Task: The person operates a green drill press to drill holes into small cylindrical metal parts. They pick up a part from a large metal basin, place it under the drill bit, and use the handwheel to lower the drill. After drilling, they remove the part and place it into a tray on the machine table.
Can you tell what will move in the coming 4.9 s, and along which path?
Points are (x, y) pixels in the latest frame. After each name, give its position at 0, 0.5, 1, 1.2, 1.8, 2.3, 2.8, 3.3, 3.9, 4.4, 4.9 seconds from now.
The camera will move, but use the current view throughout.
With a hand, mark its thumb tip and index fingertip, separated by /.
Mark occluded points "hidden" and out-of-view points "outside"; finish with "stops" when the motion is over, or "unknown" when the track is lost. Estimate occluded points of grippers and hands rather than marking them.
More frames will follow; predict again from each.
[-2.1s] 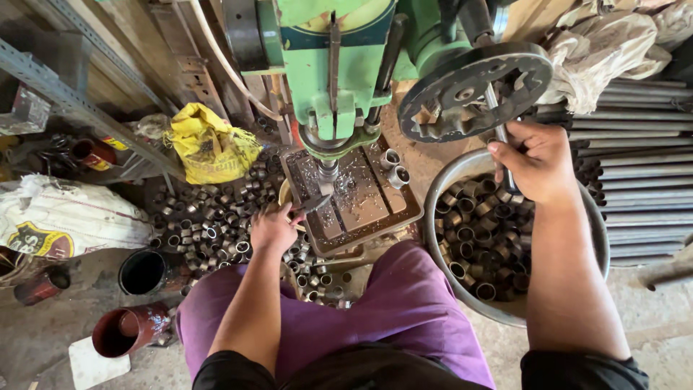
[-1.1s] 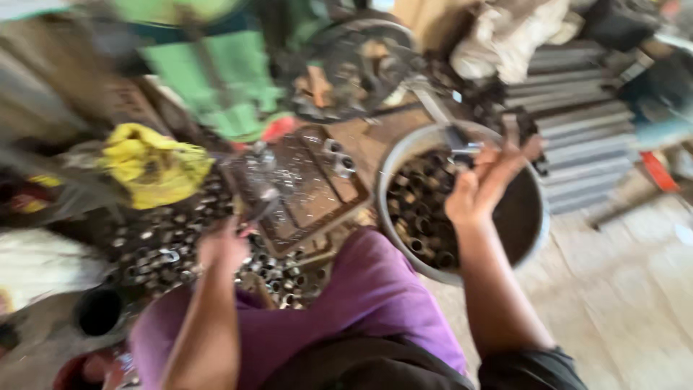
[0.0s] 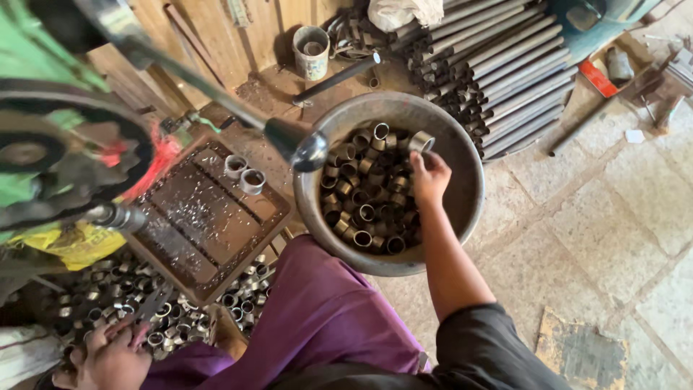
red-handled metal pliers: (146, 311) (195, 293) (193, 296) (182, 293) (148, 263) (144, 266) (149, 263) (154, 259) stops
drill press feed handle with black knobs: (222, 97) (222, 97) (222, 97) (222, 97) (227, 86) (227, 114) (230, 117) (234, 117) (234, 115) (232, 111) (241, 97)
short metal pipe sleeve: (420, 143) (253, 232) (213, 268) (200, 258) (157, 237) (150, 241) (155, 236) (161, 232) (159, 232) (160, 233) (165, 230)
left hand: (141, 332)/(133, 317) (184, 329)/(196, 313) (178, 337)/(192, 316) (166, 326)/(166, 309) (147, 278)/(133, 271) (141, 281)/(121, 269) (145, 278)/(129, 272) (148, 276)/(134, 272) (147, 275)/(132, 270) (146, 276)/(132, 270) (153, 274)/(141, 271)
right hand: (412, 153)/(415, 151) (265, 243)/(265, 229) (226, 283)/(206, 256) (215, 280)/(190, 239) (233, 111)/(242, 97) (226, 140)/(224, 123) (225, 142)/(231, 136) (224, 136)/(232, 132) (221, 131)/(227, 126) (219, 127)/(225, 126) (232, 109)/(242, 122)

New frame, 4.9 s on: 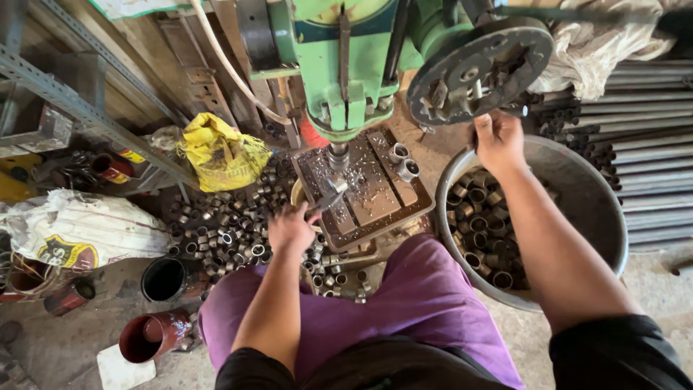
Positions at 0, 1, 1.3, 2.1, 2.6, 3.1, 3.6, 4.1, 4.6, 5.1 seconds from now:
red-handled metal pliers: (323, 204) (322, 203) (324, 202) (324, 203) (323, 204) (325, 212) (308, 209) (318, 230) (328, 252) (362, 253)
drill press feed handle with black knobs: (480, 106) (528, 114) (520, 115) (517, 118) (505, 120) (579, 91) stops
short metal pipe sleeve: (339, 185) (340, 185) (339, 185) (339, 186) (338, 188) (340, 194) (325, 192) hidden hidden hidden
short metal pipe sleeve: hidden hidden hidden hidden hidden hidden hidden hidden (472, 227) (419, 230)
left hand: (318, 215)/(305, 208) (319, 212)/(304, 204) (318, 213)/(305, 205) (319, 213)/(304, 207) (318, 213)/(304, 206) (316, 225)/(307, 211) (291, 238)/(290, 220) (255, 268)/(240, 261) (312, 272)/(320, 261) (339, 266)/(345, 259)
right hand: (477, 113)/(470, 126) (526, 140)/(512, 112) (523, 139)/(510, 124) (525, 146)/(505, 119) (503, 148)/(494, 119) (579, 143)/(632, 103) (592, 198)/(615, 186) (498, 260)/(510, 244) (489, 218)/(474, 220) (431, 213)/(420, 219)

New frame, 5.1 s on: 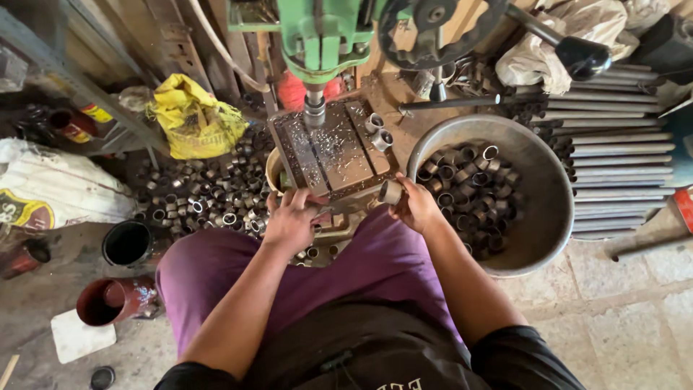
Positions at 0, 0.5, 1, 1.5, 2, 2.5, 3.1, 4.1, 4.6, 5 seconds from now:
red-handled metal pliers: (334, 209) (334, 201) (299, 167) stops
drill press feed handle with black knobs: (531, 24) (531, 24) (531, 24) (546, 27) (493, 63) (477, 75) (468, 69) stops
short metal pipe sleeve: (391, 192) (363, 190) (314, 150) stops
left hand: (310, 221)/(316, 215) (307, 217)/(313, 211) (292, 175)/(280, 169) (293, 170)/(280, 164) (292, 170)/(280, 164) (292, 171)/(281, 161) (292, 169)/(279, 161) (292, 171)/(282, 160) (296, 173)/(284, 166) (295, 173)/(282, 171)
right hand: (403, 175)/(392, 182) (376, 168)/(371, 182) (484, 108)/(484, 102) (533, 60)/(545, 48) (486, 87)/(491, 78) (469, 90)/(474, 87) (461, 84)/(463, 98) (455, 80)/(455, 93) (454, 81)/(453, 97) (455, 87)/(453, 101)

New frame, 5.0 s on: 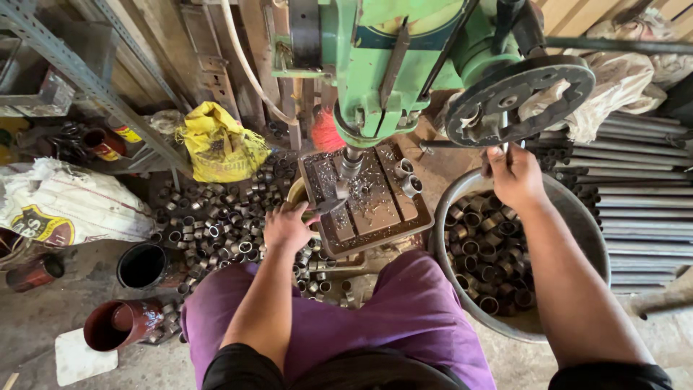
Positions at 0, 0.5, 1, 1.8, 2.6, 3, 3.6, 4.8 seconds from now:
red-handled metal pliers: (326, 206) (330, 205) (329, 206) (327, 206) (324, 206) (298, 216) (288, 231) (383, 268)
drill press feed handle with black knobs: (505, 135) (580, 32) (536, 147) (524, 146) (555, 132) (589, 128) stops
short metal pipe sleeve: (342, 190) (345, 190) (344, 192) (343, 189) (337, 188) (316, 198) hidden hidden
left hand: (320, 216)/(307, 212) (323, 215)/(309, 206) (322, 214)/(307, 205) (318, 215)/(305, 203) (309, 220)/(302, 207) (279, 238)/(280, 230) (279, 264)/(273, 249) (356, 279)/(356, 272)
right hand: (491, 149)/(487, 160) outside (516, 166)/(525, 122) (506, 170)/(506, 144) (535, 175)/(615, 151) (537, 270)/(544, 263) (506, 311)/(509, 311) (423, 236)/(415, 250)

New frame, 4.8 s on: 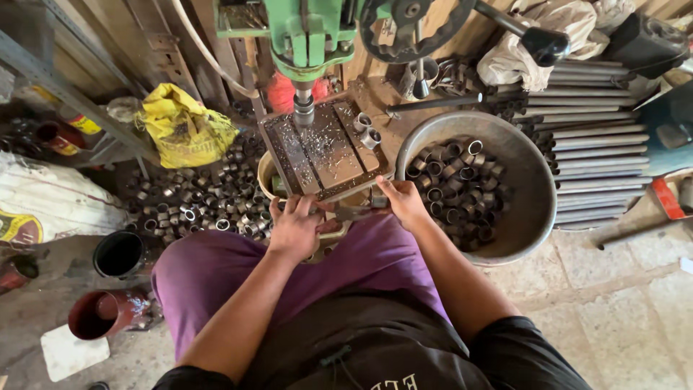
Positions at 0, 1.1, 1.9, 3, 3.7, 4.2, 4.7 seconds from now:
red-handled metal pliers: (344, 213) (291, 167) stops
drill press feed handle with black knobs: (500, 19) (521, 32) (471, 63) (446, 67) stops
short metal pipe sleeve: (379, 197) (304, 150) stops
left hand: (318, 227)/(319, 220) (280, 181)/(276, 162) (280, 179)/(276, 160) (284, 174)/(275, 158) (286, 175)/(274, 165) stops
right hand: (380, 178)/(375, 194) (566, 14)/(575, 8) (457, 82)/(461, 73) (437, 77)/(443, 81) (438, 77)/(444, 80) (437, 74)/(440, 81) (446, 74)/(442, 91)

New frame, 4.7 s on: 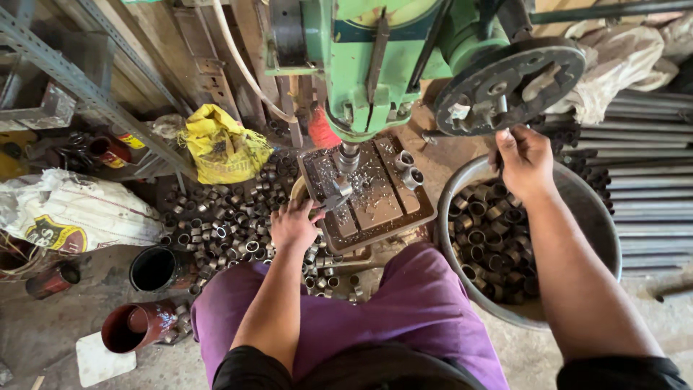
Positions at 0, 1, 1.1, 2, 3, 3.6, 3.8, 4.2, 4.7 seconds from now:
red-handled metal pliers: (328, 203) (329, 203) (328, 203) (330, 200) (300, 218) (264, 250) (285, 249) (303, 252) (369, 254)
drill press feed handle with black knobs: (504, 121) (611, 113) (578, 137) (499, 129) (588, 122) stops
short metal pipe sleeve: (343, 187) (343, 187) (343, 188) (346, 185) (316, 200) hidden hidden hidden hidden
short metal pipe sleeve: hidden hidden hidden hidden hidden hidden (483, 262) (481, 232) (435, 243)
left hand: (324, 214)/(311, 204) (323, 214)/(310, 204) (322, 213)/(309, 204) (320, 212)/(312, 203) (281, 243)/(278, 230) (263, 268)/(250, 248) (274, 272)/(267, 259) (281, 273)/(282, 266) (330, 275)/(349, 265)
right hand: (501, 134)/(495, 148) (569, 71)/(547, 62) (550, 118)/(533, 120) (487, 134)/(489, 133) (506, 237)/(510, 232) (475, 272)/(474, 271) (491, 258)/(486, 256) (507, 222)/(476, 217) (448, 217)/(424, 215)

